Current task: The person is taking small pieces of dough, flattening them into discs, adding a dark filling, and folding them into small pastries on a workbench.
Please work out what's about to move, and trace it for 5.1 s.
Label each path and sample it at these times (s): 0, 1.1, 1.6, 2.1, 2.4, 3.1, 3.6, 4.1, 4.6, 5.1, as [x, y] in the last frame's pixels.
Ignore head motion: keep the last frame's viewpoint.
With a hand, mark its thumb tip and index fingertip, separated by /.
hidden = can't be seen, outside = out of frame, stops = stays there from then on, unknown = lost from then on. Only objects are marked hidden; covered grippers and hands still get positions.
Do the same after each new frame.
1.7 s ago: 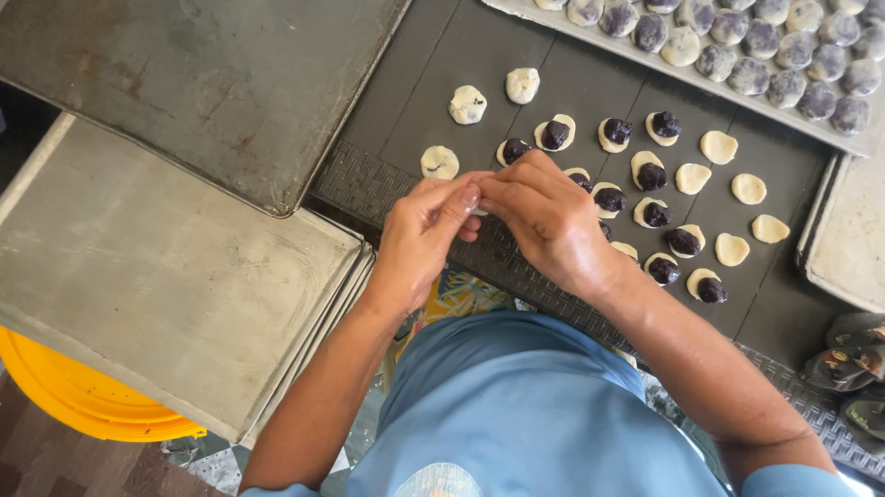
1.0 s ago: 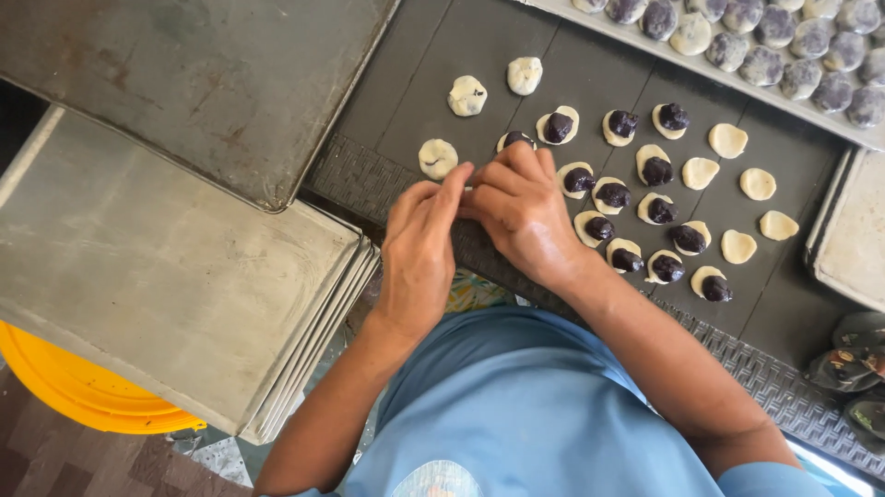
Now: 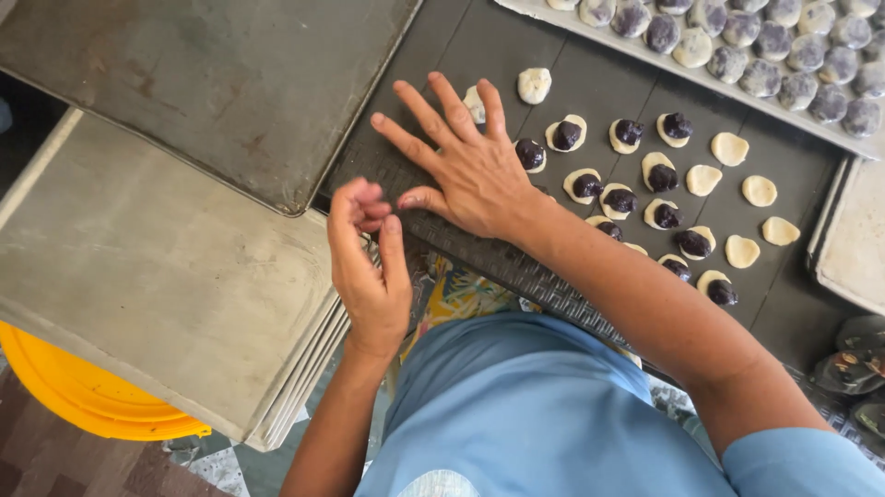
left hand: [387, 219]/[372, 189] [545, 232]/[551, 179] [548, 228]/[546, 216] [560, 203]/[567, 188] [564, 216]/[565, 216] [546, 223]/[550, 207] [504, 211]/[509, 171] [528, 164]/[534, 132] [529, 160]/[540, 113] [532, 166]/[535, 137]
right hand: [395, 204]/[377, 112] [550, 231]/[547, 226] [554, 228]/[556, 216] [575, 218]/[575, 203] [570, 239]/[576, 228] [553, 226]/[568, 227] [519, 189]/[527, 139] [572, 91]/[572, 82] [534, 137]/[538, 148] [522, 171]/[534, 159]

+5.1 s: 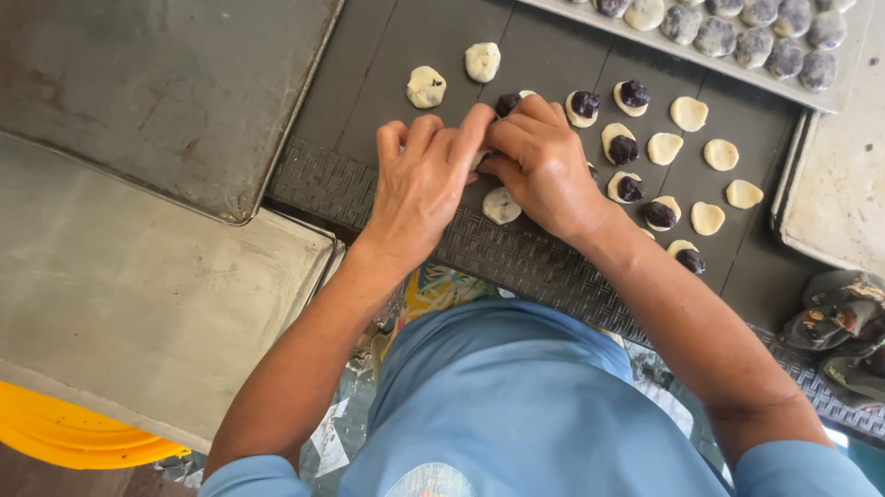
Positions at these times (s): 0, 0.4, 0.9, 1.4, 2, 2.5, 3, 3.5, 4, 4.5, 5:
filled dough pastry: [480, 159] [496, 143] [497, 161] [488, 153] hidden hidden hidden hidden hidden [493, 157] [493, 157]
filled dough pastry: [512, 105] [512, 105] [512, 105] [512, 105] [512, 105] [512, 105] [512, 105] [520, 107] [522, 108] [537, 103] [534, 113]
left hand: [481, 156]/[479, 127] [504, 140]/[511, 139] [493, 139]/[495, 147] [472, 160]/[486, 110] [468, 167]/[478, 152] [389, 163]/[371, 115] [497, 147]/[507, 125] [513, 135]/[524, 85] [534, 123]/[520, 113] [539, 74]/[540, 77] [520, 107]/[545, 34]
right hand: [473, 161]/[484, 148] [474, 172]/[501, 120] [504, 169]/[509, 140] [473, 150]/[487, 158] [472, 170]/[490, 156] [401, 140]/[389, 48] [551, 69]/[548, 51] [527, 121]/[522, 123] [525, 130]/[536, 90] [548, 102]/[551, 78] [529, 124]/[533, 106]

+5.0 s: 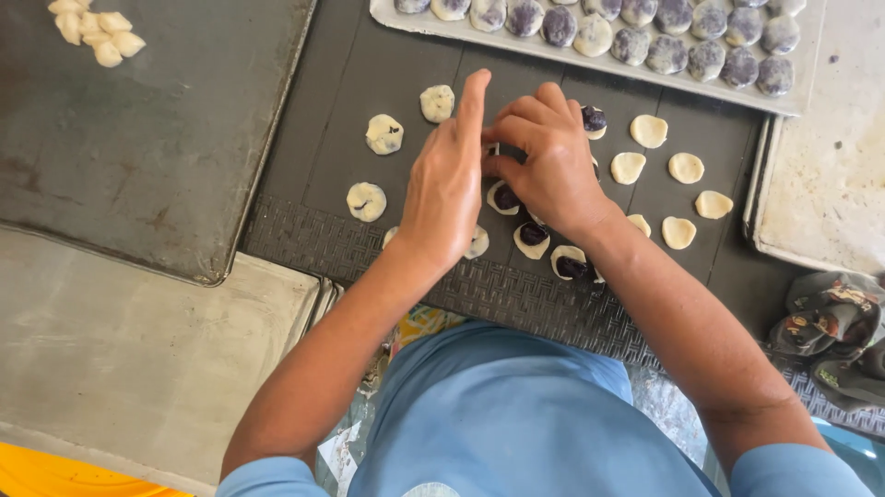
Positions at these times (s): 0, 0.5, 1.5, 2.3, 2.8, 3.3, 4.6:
filled dough pastry: [491, 148] [482, 156] [481, 167] [486, 158] stops
left hand: [474, 146]/[485, 79] [469, 150]/[471, 149] [468, 170]/[473, 172] [442, 156]/[443, 121] [486, 171]/[488, 139] [509, 212]/[504, 194] [505, 176]/[509, 170]
right hand: [488, 158]/[487, 142] [481, 165]/[505, 155] [484, 162]/[489, 161] [458, 113]/[455, 78] [495, 34]/outside [509, 177]/[515, 179] [527, 212]/[529, 187]

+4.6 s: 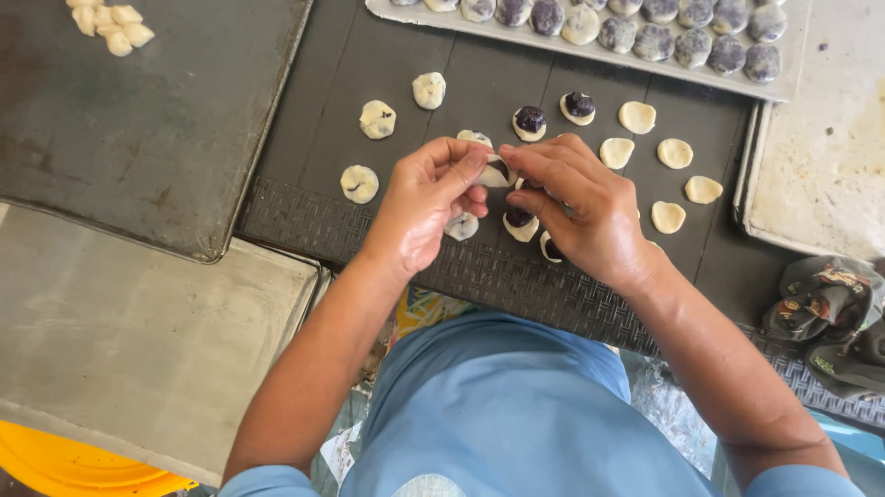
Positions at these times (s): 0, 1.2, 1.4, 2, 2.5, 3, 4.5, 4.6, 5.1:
filled dough pastry: [495, 173] [478, 186] stops
filled dough pastry: [521, 185] [521, 185] [521, 185] [521, 185] [538, 199] [541, 205] hidden [531, 179] [529, 176]
left hand: [487, 155]/[493, 151] [469, 190]/[473, 176] [450, 184]/[458, 156] [476, 188]/[491, 162] [536, 205]/[533, 182] [530, 204]/[526, 193] [523, 173]/[547, 133] [516, 176]/[521, 151] [508, 170]/[515, 147]
right hand: [505, 186]/[505, 160] [468, 180]/[486, 179] [460, 162]/[465, 143] [498, 74]/outside [537, 179]/[544, 176] [532, 218]/[542, 191] [526, 174]/[541, 175] [540, 181]/[549, 167] [521, 139]/[530, 124]

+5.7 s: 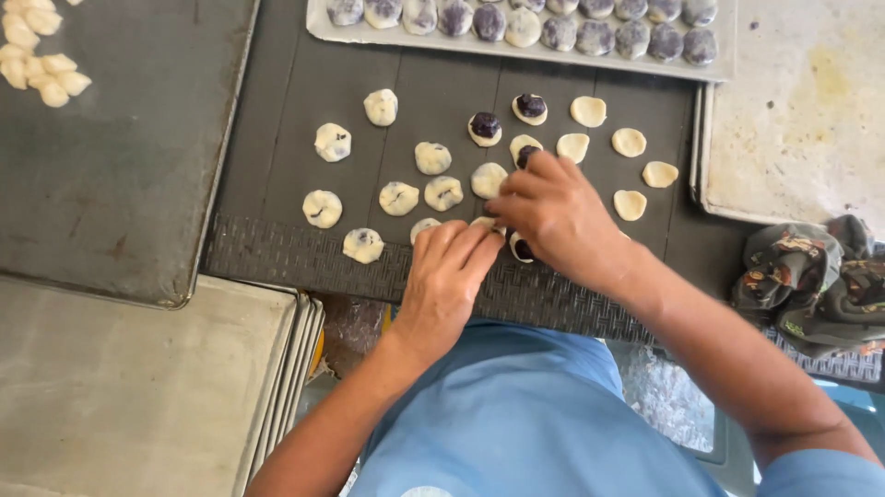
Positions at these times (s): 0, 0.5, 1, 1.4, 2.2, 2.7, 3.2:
filled dough pastry: [488, 225] [492, 244] [490, 246] [486, 252] [464, 255] [457, 262] hidden
left hand: [501, 252]/[500, 232] [494, 243]/[483, 232] [496, 251]/[495, 246] [477, 236]/[481, 227] [453, 255]/[455, 235] [407, 262]/[404, 224] [498, 256]/[495, 235]
right hand: [484, 206]/[494, 209] [496, 249]/[498, 229] [485, 266]/[496, 233] [490, 264]/[483, 240] [470, 258]/[479, 249] [408, 234]/[404, 155] [528, 170]/[524, 145]

